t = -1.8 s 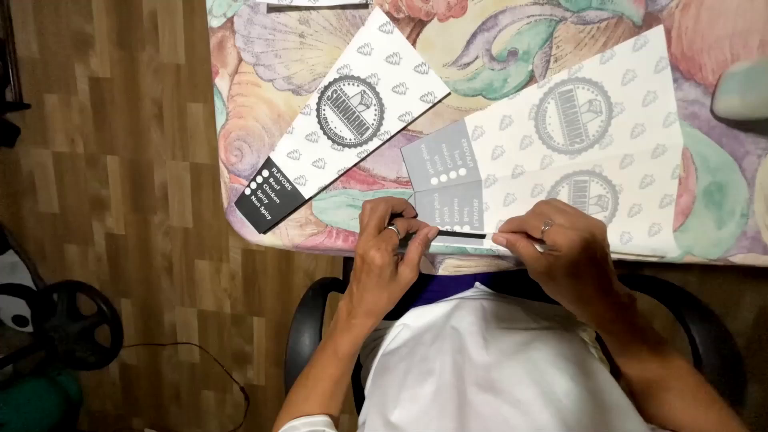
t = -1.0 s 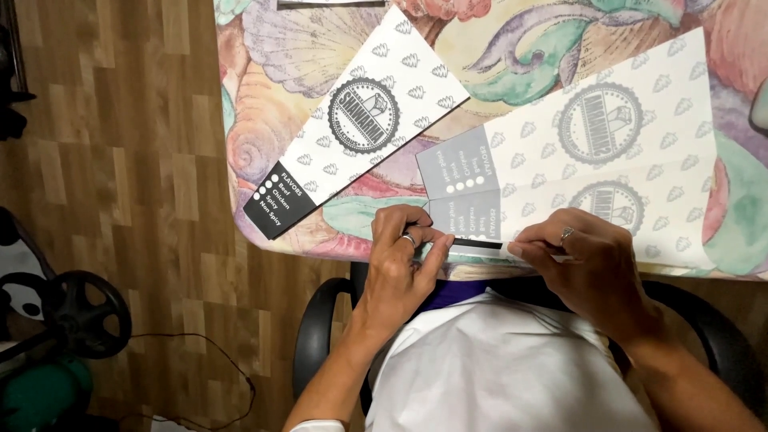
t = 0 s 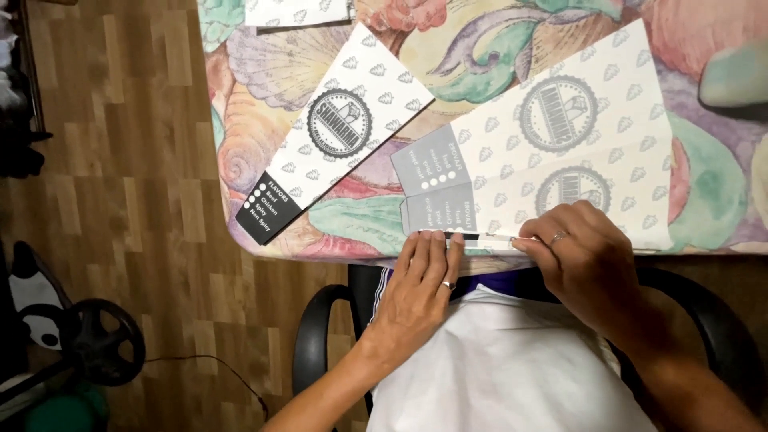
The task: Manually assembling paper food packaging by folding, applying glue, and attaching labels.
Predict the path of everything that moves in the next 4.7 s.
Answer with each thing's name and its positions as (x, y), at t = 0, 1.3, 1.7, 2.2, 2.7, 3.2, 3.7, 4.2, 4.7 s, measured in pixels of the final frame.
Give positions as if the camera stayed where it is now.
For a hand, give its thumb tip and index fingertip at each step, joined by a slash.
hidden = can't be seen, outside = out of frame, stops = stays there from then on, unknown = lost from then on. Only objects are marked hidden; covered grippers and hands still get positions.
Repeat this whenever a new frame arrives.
frosted bottle with teal cap: (736, 76) (736, 76) (736, 76) (736, 76) (736, 76) (743, 77) (670, 257) (685, 255) (675, 252)
left hand: (437, 264)/(458, 239) (453, 256)/(534, 240) (442, 249)/(551, 241) (441, 247)/(551, 239) (441, 250)/(550, 240) (455, 262)/(543, 240) (452, 260)/(542, 238) (471, 265)/(493, 241) (471, 263)/(485, 240)
right hand: (522, 231)/(528, 243) (579, 234)/(580, 241) (566, 230)/(576, 235) (592, 233)/(609, 238) (671, 235)/(678, 232) (711, 109)/outside (637, 268)/(698, 239) (639, 271)/(711, 235) (621, 270)/(696, 238)

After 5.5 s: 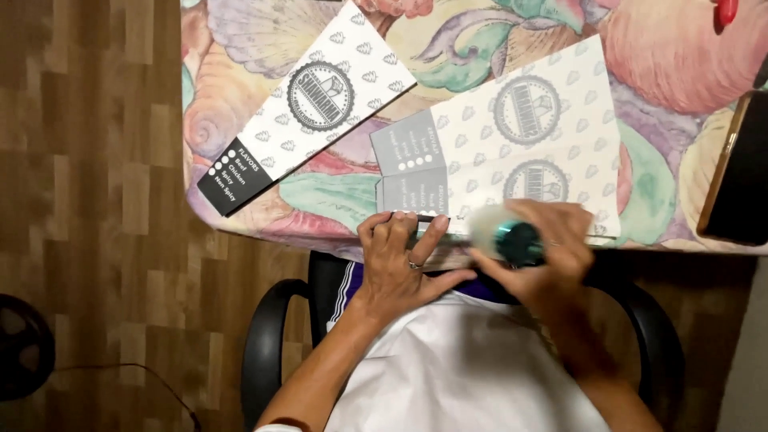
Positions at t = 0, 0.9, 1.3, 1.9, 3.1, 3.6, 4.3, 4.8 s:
printed shawarma paper wrapper sheet: (516, 156) (518, 159) (518, 157) (520, 160) (517, 158) (670, 24) (508, 159) (518, 153)
frosted bottle with teal cap: (504, 235) (378, 222) (303, 193) stops
left hand: (472, 269)/(444, 214) (410, 224)/(372, 194) (336, 199)/(257, 169) (410, 224)/(406, 235) (475, 252)/(457, 218) (482, 255)/(459, 216) (485, 244)/(457, 198) (487, 240)/(459, 196)
right hand: (468, 245)/(507, 207) (489, 241)/(501, 226) (487, 245)/(502, 224) (496, 243)/(501, 225) (505, 218)/(507, 218) (665, 174)/(660, 163) (506, 120)/(518, 121) (509, 74)/(512, 62)

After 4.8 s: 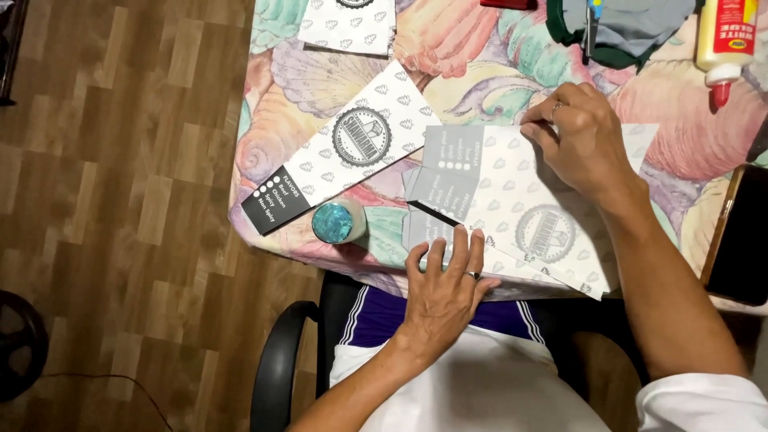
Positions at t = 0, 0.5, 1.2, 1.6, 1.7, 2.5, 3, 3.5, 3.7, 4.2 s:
printed shawarma paper wrapper sheet: (530, 198) (526, 221) (524, 220) (533, 222) stops
left hand: (501, 275)/(478, 233) (499, 277)/(478, 235) (452, 219)/(455, 210) (454, 217)/(456, 212) (455, 217)/(457, 214) (453, 217)/(455, 212) (441, 217)/(453, 210) (447, 212)/(461, 208) (447, 210)/(461, 209) (451, 207)/(467, 211)
right hand: (526, 129)/(529, 119) (500, 242)/(505, 242) (493, 239)/(495, 239) (522, 255)/(522, 255) (546, 264)/(546, 264) (567, 272)/(569, 274) (575, 280)/(575, 282) (589, 279)/(588, 277) (591, 274)/(590, 273) (589, 271)/(589, 273)

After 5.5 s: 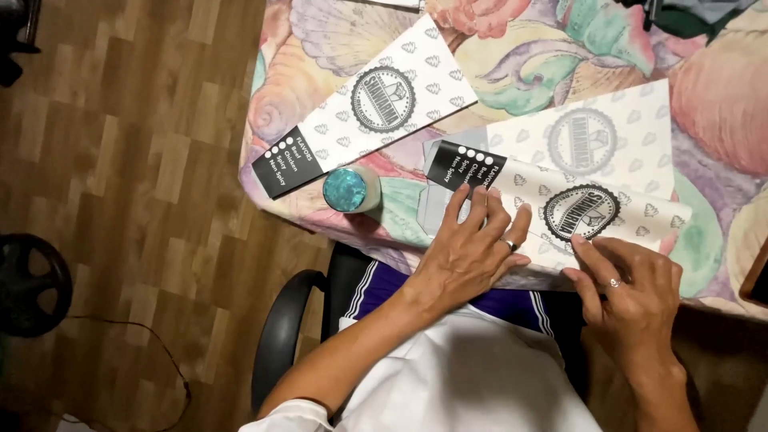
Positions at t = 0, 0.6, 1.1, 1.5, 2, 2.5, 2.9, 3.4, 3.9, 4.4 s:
left hand: (529, 258)/(525, 206) (547, 278)/(553, 210) (540, 281)/(554, 212) (507, 229)/(514, 202) (525, 216)/(520, 202) (535, 210)/(559, 173) (519, 199)/(528, 176) (449, 174)/(442, 140) (546, 214)/(546, 155) (545, 215)/(553, 158)
right hand: (572, 263)/(578, 240) (559, 227)/(559, 204) (561, 215)/(572, 174) (561, 234)/(570, 177) (548, 233)/(566, 178) (553, 232)/(571, 179) (554, 231)/(573, 179) (554, 234)/(574, 180) (550, 234)/(578, 175) (652, 233)/(699, 197)

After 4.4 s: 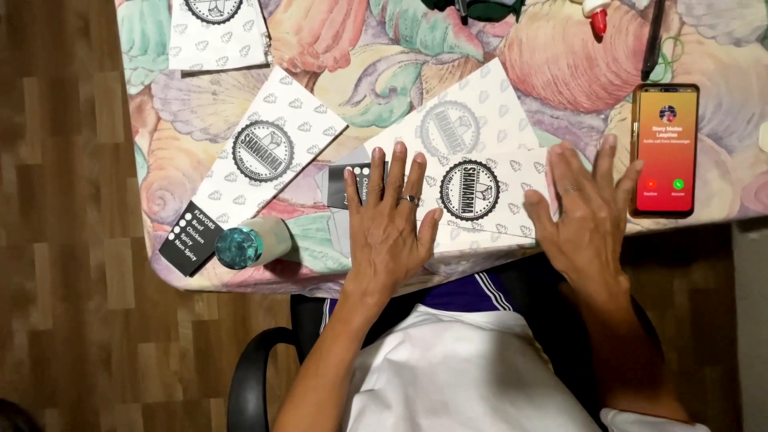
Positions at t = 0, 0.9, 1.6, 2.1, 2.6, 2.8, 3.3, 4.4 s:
left hand: (438, 206)/(421, 156) (384, 205)/(374, 159) (397, 215)/(408, 198) (399, 214)/(404, 207) (408, 216)/(412, 204) (409, 214)/(414, 202) (398, 214)/(415, 200) (404, 216)/(411, 202)
right hand: (529, 191)/(554, 149) (522, 227)/(523, 194) (524, 227)/(526, 193) (529, 218)/(531, 191) (477, 206)/(493, 164) (514, 208)/(530, 181) (703, 220)/(715, 207) (698, 184)/(739, 158)

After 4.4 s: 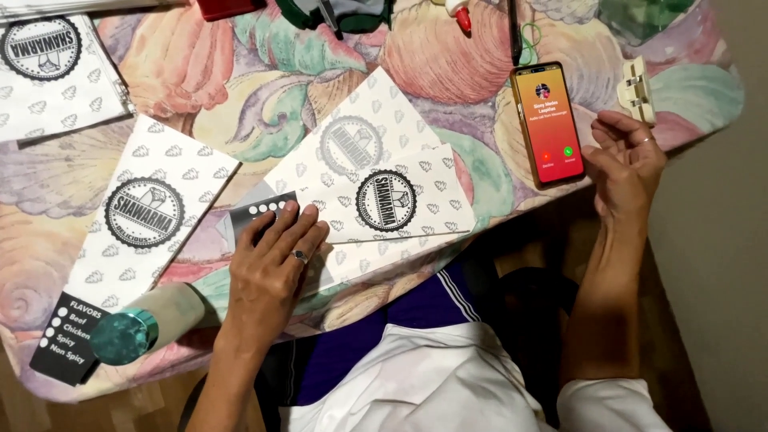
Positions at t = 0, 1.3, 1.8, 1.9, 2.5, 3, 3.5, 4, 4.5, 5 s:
right hand: (583, 146)/(608, 117) (581, 143)/(607, 113) (580, 143)/(605, 115) (578, 143)/(605, 114) (564, 153)/(594, 113) (568, 152)/(595, 112) (564, 156)/(594, 112) (557, 158)/(589, 112) (557, 159)/(588, 112) (543, 147)/(583, 106)

